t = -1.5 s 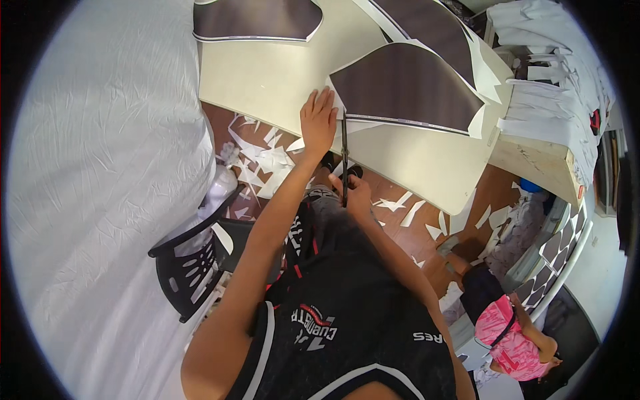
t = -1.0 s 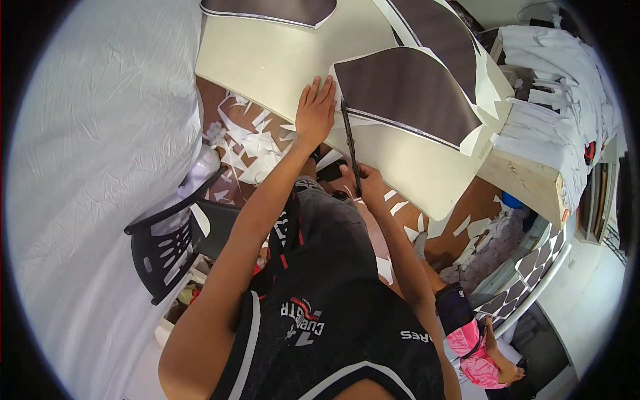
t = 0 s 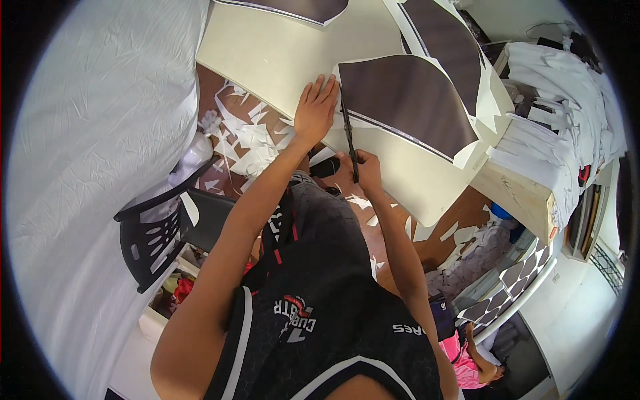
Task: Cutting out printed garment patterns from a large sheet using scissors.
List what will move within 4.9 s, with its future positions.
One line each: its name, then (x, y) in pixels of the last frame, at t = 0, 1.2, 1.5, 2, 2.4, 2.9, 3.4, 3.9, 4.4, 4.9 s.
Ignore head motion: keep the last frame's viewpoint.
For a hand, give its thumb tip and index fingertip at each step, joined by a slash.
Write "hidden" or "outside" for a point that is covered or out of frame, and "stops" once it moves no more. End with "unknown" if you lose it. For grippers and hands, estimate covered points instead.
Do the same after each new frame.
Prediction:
large black scissors: (349, 135) (383, 192) (480, 157) (402, 160) (424, 184) (374, 194) (358, 177) (357, 175) (357, 166) (358, 157)
dark printed sleeve pattern piece: (405, 100) (410, 95) (410, 95) (410, 95) (358, 68) (399, 90) (392, 87) (397, 88) (396, 87) (391, 82)
curved white paper offcut: hidden (305, 143) (279, 164) hidden hidden hidden hidden hidden hidden hidden
left hand: (333, 102)/(337, 82) (287, 125)/(286, 130) (267, 149)/(267, 141) (254, 134)/(247, 121) (390, 165)/(400, 144) (322, 138)/(339, 127) (323, 142)/(335, 126) (325, 148)/(339, 130) (324, 146)/(338, 131) (326, 133)/(330, 119)
right hand: (338, 154)/(350, 169) (371, 208)/(374, 214) (457, 168)/(463, 169) (388, 180)/(393, 178) (401, 202)/(405, 201) (370, 217)/(376, 221) (353, 194)/(362, 201) (352, 196)/(361, 203) (352, 187)/(363, 195) (355, 178)/(367, 185)

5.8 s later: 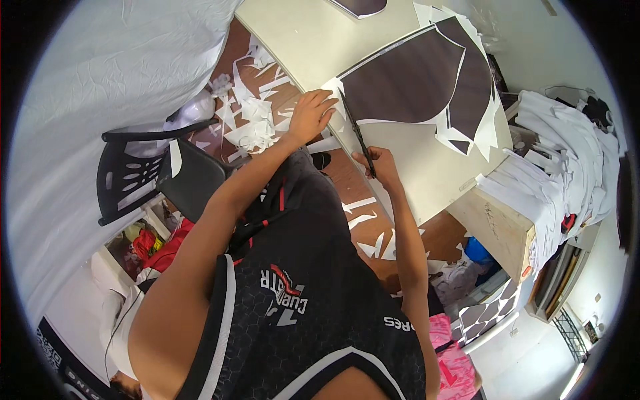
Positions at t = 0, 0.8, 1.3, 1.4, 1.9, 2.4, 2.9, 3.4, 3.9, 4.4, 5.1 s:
large black scissors: (357, 132) (349, 125) (352, 135) (351, 133) (341, 135) (345, 127) (350, 132) (377, 172) (391, 196) (376, 181) (375, 177)
dark printed sleeve pattern piece: (405, 80) (402, 77) (401, 93) (401, 91) (348, 30) outside outside outside outside hidden hidden
dark printed sleeve pattern piece: (475, 80) (475, 80) (475, 80) (475, 80) (475, 80) (475, 80) (475, 80) (475, 80) (446, 78) (426, 79) (411, 55)
left hand: (333, 111)/(336, 100) (327, 106)/(325, 102) (331, 69)/(328, 74) (340, 68)/(336, 78) (273, 16)/(276, 20) (280, 22)/(286, 20) (271, 36)/(280, 39) (395, 101)/(389, 104) (380, 116)/(397, 107) (376, 108)/(362, 92) (368, 82)/(363, 83)
right hand: (353, 153)/(364, 164) (345, 144)/(358, 153) (343, 161)/(353, 168) (341, 160)/(351, 167) (330, 157)/(337, 165) (331, 147)/(336, 160) (332, 151)/(337, 165) (346, 182)/(351, 193) (364, 208)/(368, 211) (360, 207)/(363, 202) (360, 202)/(369, 203)

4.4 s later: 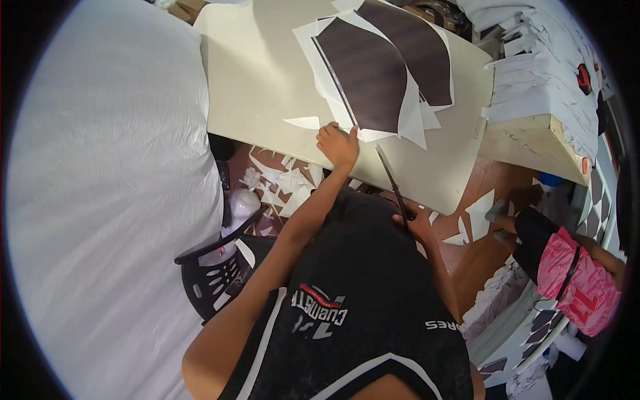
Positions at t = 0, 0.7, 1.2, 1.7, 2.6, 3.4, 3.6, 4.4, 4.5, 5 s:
large black scissors: (394, 187) (393, 184) (338, 137) (369, 171) (344, 151) (335, 143) (326, 132) (289, 92) (283, 87) (260, 57)
dark printed sleeve pattern piece: (364, 76) (349, 62) (294, 67) (309, 69) (302, 69) (305, 66) (305, 66) (299, 56) (298, 55) (300, 40)
long white paper strip: hidden hidden hidden hidden hidden hidden hidden (276, 84) (275, 84) (294, 99)
left hand: (354, 128)/(336, 124) (341, 109)/(338, 112) (289, 112)/(288, 112) (311, 121)/(308, 130) (298, 152)/(293, 140) (310, 126)/(296, 110) (311, 126)/(297, 110) (317, 131)/(303, 114) (317, 130)/(302, 114) (313, 136)/(301, 123)
right hand: (392, 218)/(397, 211) (392, 213)/(403, 208) (338, 157)/(358, 160) (371, 190)/(384, 197) (345, 172)/(359, 180) (334, 164)/(350, 170) (326, 152)/(342, 159) (288, 108)/(305, 114) (282, 102)/(300, 108) (258, 73)/(275, 76)

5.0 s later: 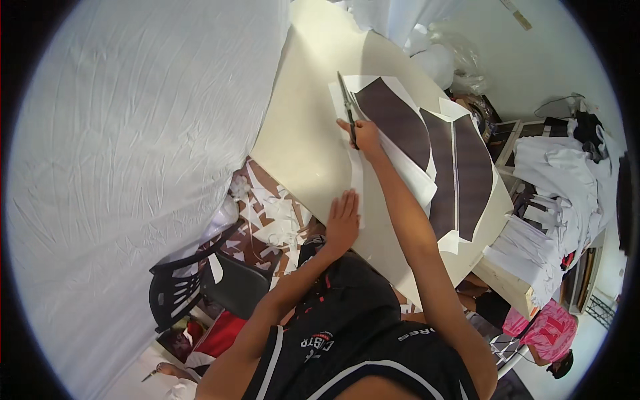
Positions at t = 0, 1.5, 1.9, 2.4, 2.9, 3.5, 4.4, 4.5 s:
large black scissors: (348, 108) (340, 182) (350, 192) (344, 181) (344, 170) (336, 160) (338, 211) (337, 213)
dark printed sleeve pattern piece: (398, 122) (398, 122) (358, 103) (360, 102) (356, 102) (356, 101) (367, 113) (371, 118)
small white paper scrap: hidden hidden hidden hidden hidden (312, 160) (335, 179) (335, 179)
left hand: (357, 217)/(352, 198) (312, 176)/(314, 157) (318, 157)/(313, 147) (314, 152)/(312, 145) (315, 149)/(299, 134) (310, 160)/(305, 155) (322, 148)/(318, 135) (329, 156)/(323, 146)
right hand: (338, 124)/(352, 138) (337, 201)/(347, 212) (350, 209)/(361, 220) (344, 200)/(357, 208) (348, 191)/(363, 196) (342, 186)/(358, 188) (331, 233)/(338, 243) (329, 235)/(338, 246)

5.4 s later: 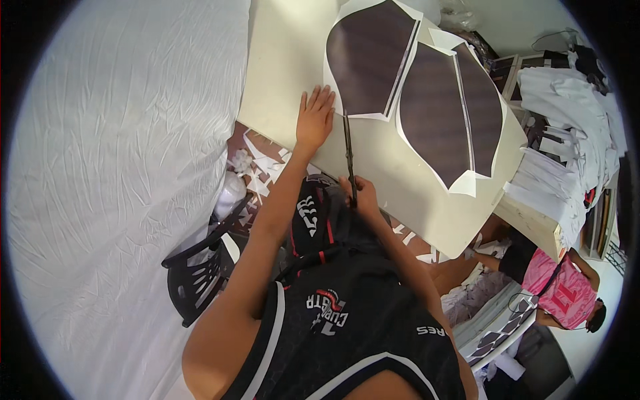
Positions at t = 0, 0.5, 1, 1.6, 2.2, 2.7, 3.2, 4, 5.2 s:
large black scissors: (349, 158) (346, 152) (350, 149) (354, 132) (341, 103) (367, 142) (352, 156) (337, 142) (333, 116)
dark printed sleeve pattern piece: (368, 58) (370, 59) (370, 60) (371, 61) (372, 60) (375, 56) (375, 56) (348, 62) (349, 61)
left hand: (332, 109)/(333, 93) (333, 107)/(334, 93) (335, 106)/(331, 89) (335, 110)/(328, 89) (336, 114)/(329, 91) (312, 84)/(317, 75) (311, 31)/(322, 19) (300, 80)/(304, 66) (307, 77)/(294, 60)
right hand: (340, 179)/(347, 194) (335, 167)/(342, 183) (340, 168)/(350, 183) (347, 153)/(362, 164) (331, 117)/(345, 132) (360, 170)/(373, 183) (346, 183)/(354, 195) (336, 163)/(347, 175) (328, 135)/(343, 146)

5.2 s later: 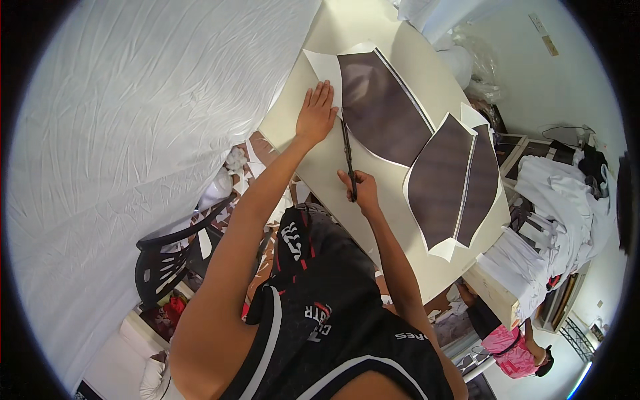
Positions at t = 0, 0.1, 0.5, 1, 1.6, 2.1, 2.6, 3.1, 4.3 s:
large black scissors: (348, 155) (346, 154) (341, 145) (343, 120) (352, 108) (377, 190) (353, 194) (342, 179) (342, 166)
dark printed sleeve pattern piece: (382, 108) (381, 108) (382, 107) (381, 104) (384, 98) (379, 107) (392, 93) (392, 106) (394, 105)
triangular white paper offcut: (325, 70) (324, 69) (325, 67) (323, 66) (306, 87) hidden hidden hidden hidden
left hand: (336, 108)/(331, 86) (335, 108)/(330, 86) (334, 107)/(330, 85) (331, 105)/(327, 83) (308, 124)/(311, 107) (345, 52)/(361, 48) (314, 101)/(321, 88) (325, 125)/(327, 111) (329, 123)/(327, 110)
right hand: (339, 171)/(348, 186) (337, 169)/(346, 185) (329, 159)/(338, 176) (332, 132)/(344, 148) (343, 122)/(356, 136) (363, 209)/(372, 223) (342, 218)/(350, 229) (334, 203)/(342, 214) (331, 185)/(342, 197)

